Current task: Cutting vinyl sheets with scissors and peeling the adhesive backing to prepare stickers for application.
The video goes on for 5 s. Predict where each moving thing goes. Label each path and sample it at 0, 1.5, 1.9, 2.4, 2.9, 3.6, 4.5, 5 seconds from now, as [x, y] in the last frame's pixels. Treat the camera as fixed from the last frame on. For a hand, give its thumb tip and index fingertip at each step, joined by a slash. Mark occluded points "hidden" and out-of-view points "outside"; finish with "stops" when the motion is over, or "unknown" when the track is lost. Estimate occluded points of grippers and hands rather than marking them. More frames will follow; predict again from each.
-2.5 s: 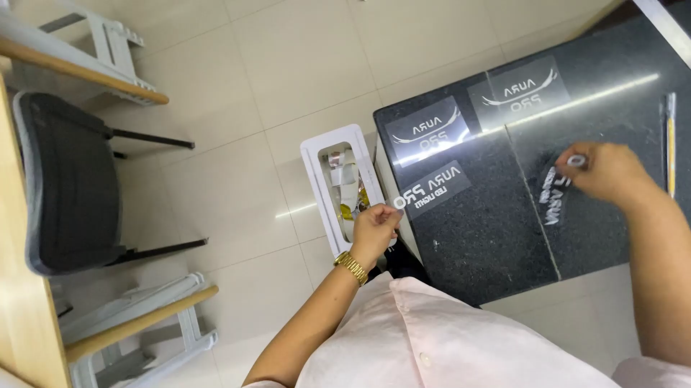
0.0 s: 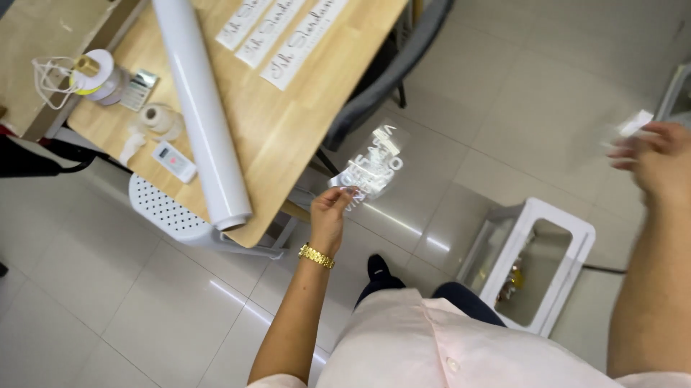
clear AURA PRO wing decal: [369, 170] [284, 119] stops
clear AURA PRO wing decal: [631, 129] [334, 69] [329, 64] stops
clear AURA PRO LED lights decal: [367, 176] [280, 110] [290, 98] [257, 104] [260, 105] stops
clear AURA PRO LED lights decal: [373, 164] [277, 102] [303, 93] [365, 18] [370, 19] [359, 13] stops
large white vinyl roll: [200, 113] [200, 113] [200, 113] [200, 113] [200, 113] [200, 113] [211, 106] [194, 99]
left hand: [353, 192]/[353, 191] [266, 121]/[268, 122] [284, 111]/[278, 109] [247, 115]/[246, 111] [249, 115]/[252, 112] [277, 112]/[264, 110] [230, 153]/[212, 168] [213, 155]/[163, 165]
right hand: [632, 140]/[640, 125] [342, 49]/[344, 49] [318, 76]/[312, 66] [377, 5]/outside [382, 8]/outside [363, 41]/[361, 36] [337, 153]/[327, 135] [394, 191]/[389, 178]

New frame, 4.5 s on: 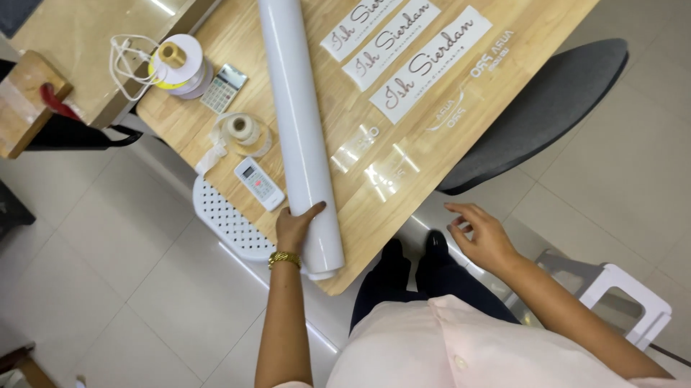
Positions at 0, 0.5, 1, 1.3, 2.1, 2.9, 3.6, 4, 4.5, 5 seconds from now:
left hand: [330, 205]/[298, 207] [317, 211]/[256, 209] unknown
right hand: [454, 228]/[446, 205] [515, 287]/[509, 268] outside outside outside outside outside outside outside outside

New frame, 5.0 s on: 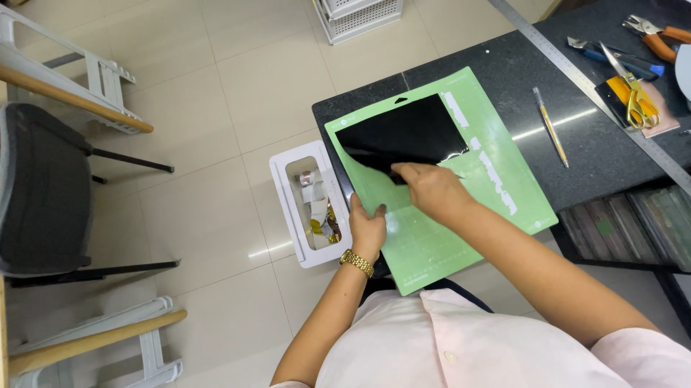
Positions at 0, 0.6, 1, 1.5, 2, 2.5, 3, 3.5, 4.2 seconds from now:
green cutting mat: [437, 178] [408, 196] [275, 157] [362, 88] outside outside hidden hidden hidden
notched black vinyl sheet: [405, 135] [491, 59] [440, 113] [438, 151] [438, 152] [437, 153] [437, 153] [440, 156] [396, 152]
left hand: [379, 208]/[368, 196] [352, 217]/[331, 200] [264, 220]/[233, 210] unknown
right hand: [411, 175]/[396, 170] [561, 37]/[577, 64] [470, 174]/[451, 143] [449, 208]/[445, 184] [542, 139]/[532, 122] outside unknown

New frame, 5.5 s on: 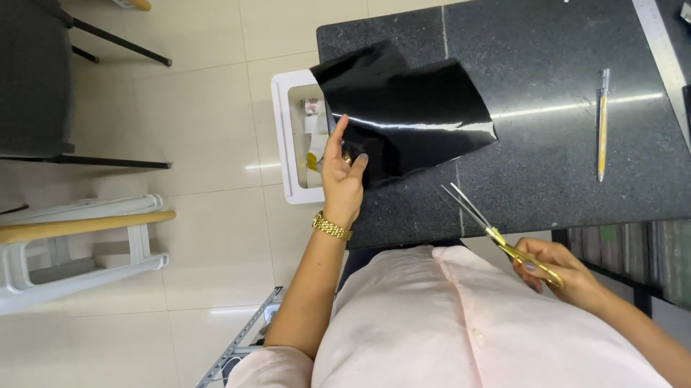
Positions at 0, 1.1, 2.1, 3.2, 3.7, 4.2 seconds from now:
notched black vinyl sheet: [402, 116] [409, 117] [427, 135] [440, 152] [447, 160] [447, 157]
gold-handled scissors: [499, 237] [436, 202] [441, 205] [442, 193] stops
left hand: [365, 156]/[344, 119] [378, 164]/[358, 129] [409, 185]/[389, 153] [424, 200]/[406, 166] [430, 207]/[414, 173] [401, 163]/[391, 134]
right hand: [524, 266]/[520, 270] [449, 236]/[451, 237] [451, 238]/[454, 238] [449, 221]/[451, 223] [444, 209]/[448, 217] [444, 222]/[449, 223]

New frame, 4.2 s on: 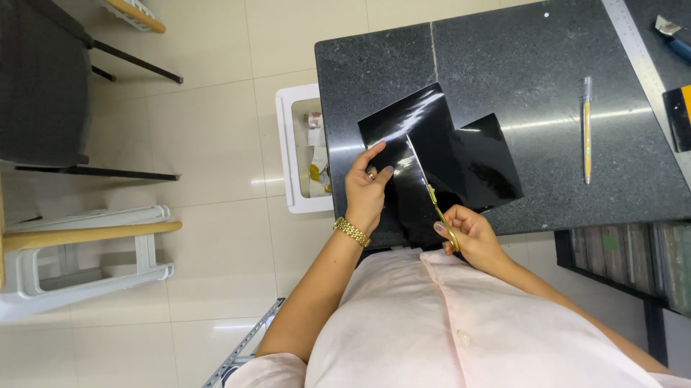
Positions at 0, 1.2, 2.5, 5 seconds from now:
notched black vinyl sheet: [437, 164] [465, 170] [478, 170] hidden
black vinyl strip: hidden hidden [387, 152] [85, 259]
gold-handled scissors: [431, 194] [447, 162] [645, 129] hidden
left hand: [392, 168]/[382, 142] [424, 176]/[420, 145] [374, 148]/[371, 137] [87, 264]/[77, 263]
right hand: [435, 226]/[441, 227] [448, 192]/[452, 198] outside/[681, 137] unknown

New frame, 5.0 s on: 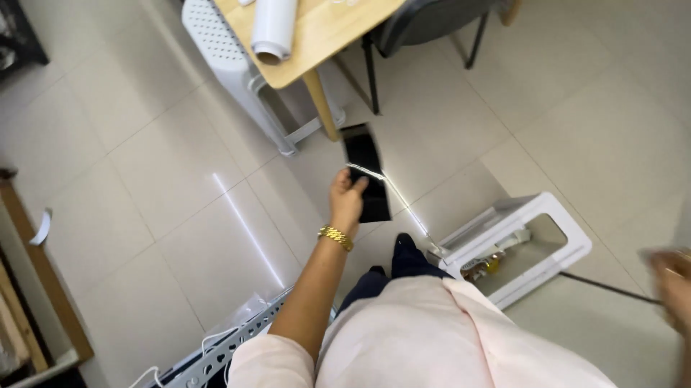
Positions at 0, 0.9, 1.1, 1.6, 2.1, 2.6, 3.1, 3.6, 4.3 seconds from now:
large white vinyl roll: [275, 24] outside outside outside outside outside stops
black vinyl strip: [366, 172] [338, 47] [313, 26] outside outside outside outside stops
gold-handled scissors: hidden [363, 62] [337, 55] [333, 22] outside [287, 40] [261, 87] [283, 103] [280, 69]
left hand: [363, 177]/[358, 168] [264, 22]/[249, 29] [268, 9]/[255, 23] [266, 18]/[259, 17] [254, 16]/[251, 6] [260, 21]/[261, 2] stops

